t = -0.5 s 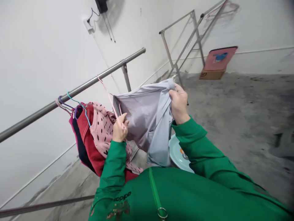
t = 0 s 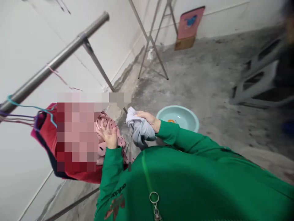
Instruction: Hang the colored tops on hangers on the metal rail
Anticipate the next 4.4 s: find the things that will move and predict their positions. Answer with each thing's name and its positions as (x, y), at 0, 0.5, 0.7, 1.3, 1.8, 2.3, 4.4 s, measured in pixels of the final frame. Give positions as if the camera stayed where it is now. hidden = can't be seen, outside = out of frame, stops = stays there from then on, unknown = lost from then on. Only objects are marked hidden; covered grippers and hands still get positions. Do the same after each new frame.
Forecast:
light grey top: (145, 116) (159, 125) (160, 129) (174, 116) (170, 123) stops
pink top with black spots: (90, 132) (90, 132) (90, 132) (90, 132) (95, 130) (110, 132) (131, 127)
turquoise wire hanger: (50, 115) (50, 115) (50, 115) (50, 115) (50, 115) (50, 115) (47, 135)

